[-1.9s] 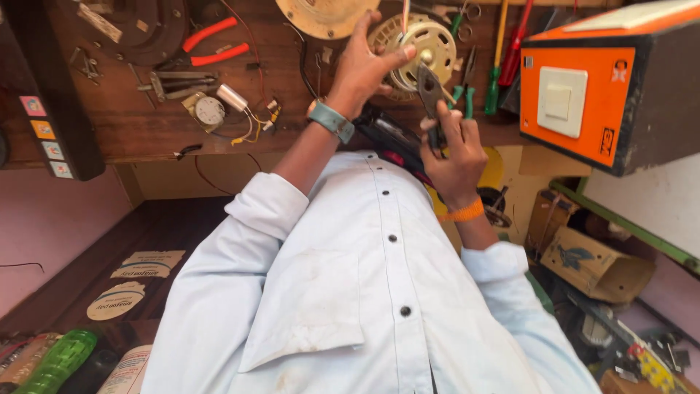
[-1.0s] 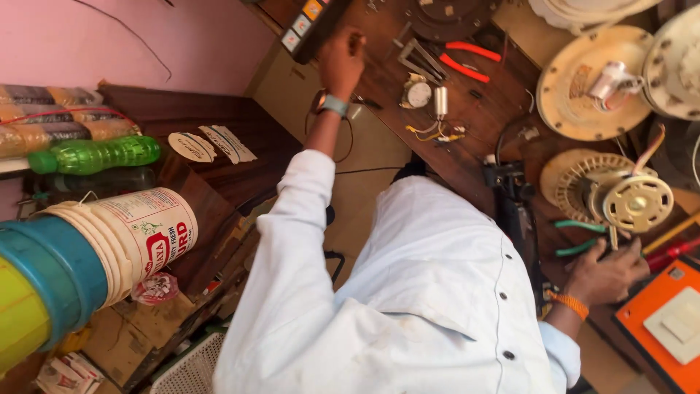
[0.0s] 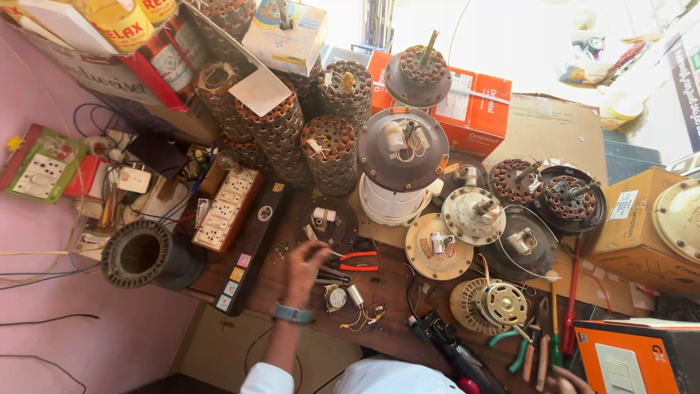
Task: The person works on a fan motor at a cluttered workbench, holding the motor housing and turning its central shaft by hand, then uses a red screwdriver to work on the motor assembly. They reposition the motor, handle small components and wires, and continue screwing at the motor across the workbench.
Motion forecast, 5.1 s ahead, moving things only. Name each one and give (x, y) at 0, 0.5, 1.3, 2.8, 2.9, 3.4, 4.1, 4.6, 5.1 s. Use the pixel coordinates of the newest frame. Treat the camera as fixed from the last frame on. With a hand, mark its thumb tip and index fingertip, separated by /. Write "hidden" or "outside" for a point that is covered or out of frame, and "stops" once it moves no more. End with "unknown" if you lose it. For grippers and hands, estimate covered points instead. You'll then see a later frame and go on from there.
brass-coloured fan motor: (498, 304) (498, 304) (518, 320) (521, 328) stops
long thin metal screw: (334, 253) (497, 371) (480, 313) hidden hidden hidden hidden hidden hidden
yellow screwdriver with green handle: (555, 324) (555, 324) (555, 324) (555, 324) (555, 324) (555, 324) (555, 324) (555, 324) (588, 348)
left hand: (327, 252)/(327, 249) (490, 352)/(490, 355) (486, 317)/(487, 312) (281, 287)/(279, 286) (278, 278)/(273, 277) (295, 268)/(283, 269) (284, 267)/(285, 265) (343, 279)/(344, 272) (404, 289)/(406, 284)
right hand: (546, 348)/(549, 341) (505, 383)/(510, 366) (516, 322)/(514, 317) outside outside outside (576, 382)/(589, 375) (563, 366)/(584, 355) outside/(599, 389)

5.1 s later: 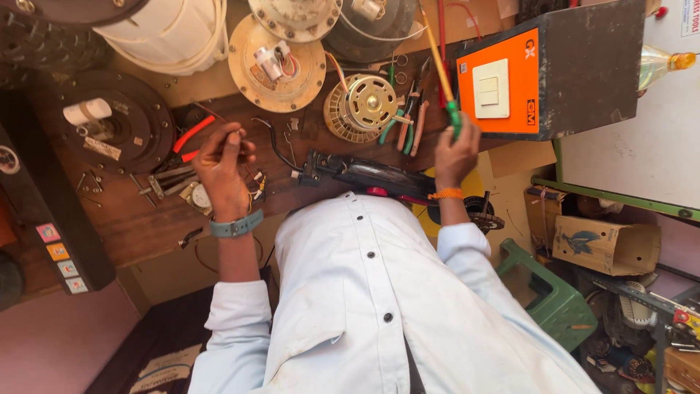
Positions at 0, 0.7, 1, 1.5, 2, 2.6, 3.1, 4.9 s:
yellow screwdriver with green handle: (444, 82) (420, 83) stops
long red screwdriver: (443, 46) (444, 58) (438, 57) (520, 41) (502, 56) (476, 78) (461, 73) hidden
left hand: (234, 134)/(234, 126) (275, 141)/(276, 133) (287, 150)/(289, 144) (331, 129)/(332, 119) (345, 119)/(348, 111) (350, 109)/(353, 103) stops
right hand: (450, 127)/(464, 112) (434, 97)/(453, 66) (439, 89)/(450, 51) (556, 54)/(566, 55) unknown

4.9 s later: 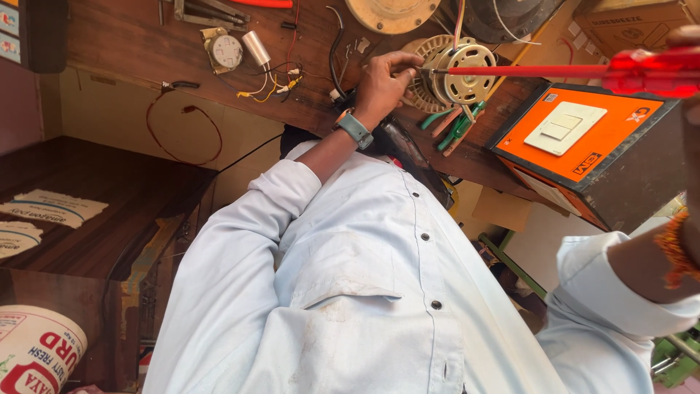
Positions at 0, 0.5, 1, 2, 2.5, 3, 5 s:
brass-coloured fan motor: (462, 73) (462, 73) (462, 73) (493, 61) (495, 60) (491, 67) (489, 69)
left hand: (413, 70)/(420, 60) (428, 75)/(429, 28) (438, 70)/(441, 54) (459, 66)/(450, 14) (463, 77)/(450, 17) (458, 80)/(447, 22) (460, 86)/(450, 27)

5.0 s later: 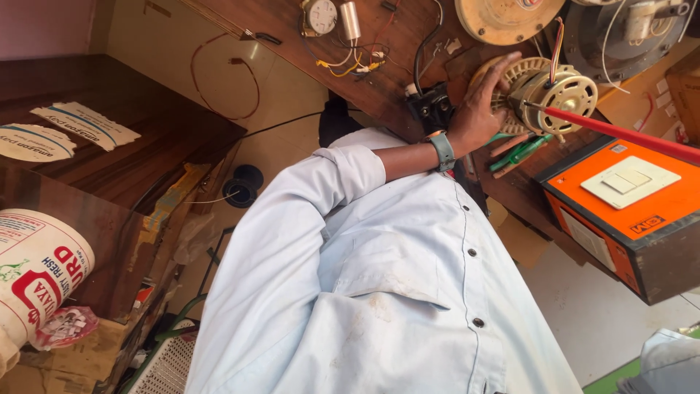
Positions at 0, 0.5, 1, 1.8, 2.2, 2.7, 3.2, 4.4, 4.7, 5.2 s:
brass-coloured fan motor: (556, 101) (557, 100) (543, 105) (479, 95) (494, 100) (507, 100) (511, 102) (517, 106) stops
long red screwdriver: hidden hidden (673, 163) (567, 158) (537, 168) (572, 175) (579, 182) (572, 180) (583, 176) (587, 178)
left hand: (509, 111)/(520, 49) (512, 108)/(523, 43) (493, 115)/(504, 57) (419, 101)/(437, 57) (432, 105)/(439, 46) (444, 107)/(459, 50) (450, 106)/(456, 52) (453, 107)/(456, 65) (456, 104)/(458, 93) (455, 102)/(458, 92)

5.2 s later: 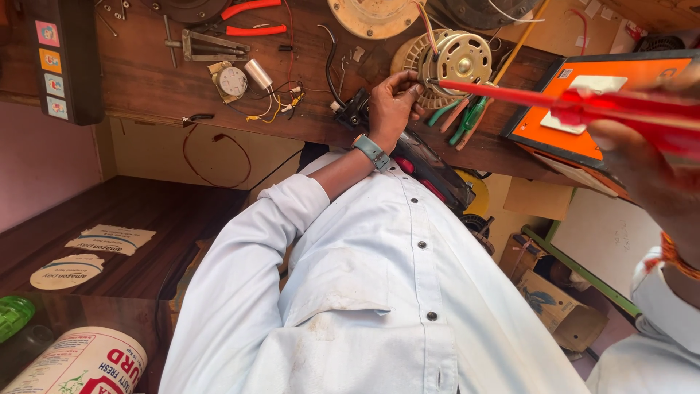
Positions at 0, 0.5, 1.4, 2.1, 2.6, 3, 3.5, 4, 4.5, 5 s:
long red screwdriver: (552, 103) (554, 108) (553, 100) (532, 105) (641, 106) (491, 161) (479, 74) (489, 71) (500, 67) (510, 63)
orange and black switch box: (602, 115) (602, 115) (602, 115) (602, 115) (602, 115) (602, 115) (602, 115) (543, 62) (533, 84) (610, 137)
left hand: (420, 85)/(420, 75) (421, 86)/(421, 75) (420, 87)/(419, 77) (412, 86)/(410, 81) (402, 95)/(406, 89) (377, 114)/(382, 104) (443, 110)/(449, 101) (468, 38)/(454, 49) (467, 62)/(467, 80) (556, 102)/(523, 90)
right hand: (574, 141)/(603, 98) (577, 144)/(611, 102) (576, 134)/(620, 91) (560, 139)/(602, 95) (688, 215)/outside (487, 236)/(484, 227) (453, 124)/(454, 114) (487, 162)/(489, 157) (558, 167)/(566, 165) unknown

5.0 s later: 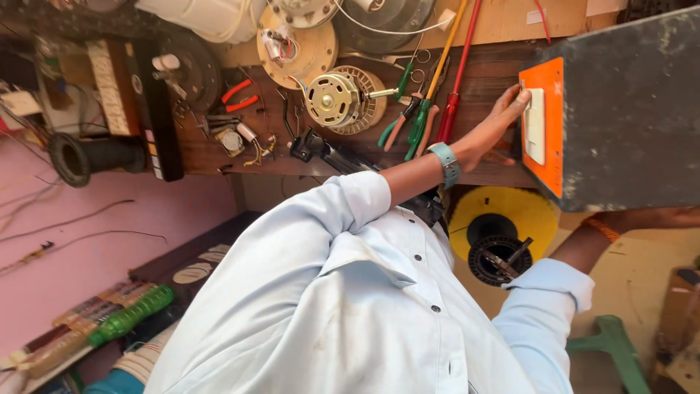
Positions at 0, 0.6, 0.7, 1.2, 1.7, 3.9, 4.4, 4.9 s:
orange and black switch box: (612, 118) (632, 88) stops
small white cap: (446, 19) (440, 8) (446, 55) (464, 197) outside hidden hidden hidden
left hand: (522, 91)/(516, 83) (361, 112)/(374, 103) (330, 129)/(342, 118) (289, 127)/(303, 116) (296, 142)/(311, 126) outside (141, 128)/(144, 127) (163, 100)/(171, 100)

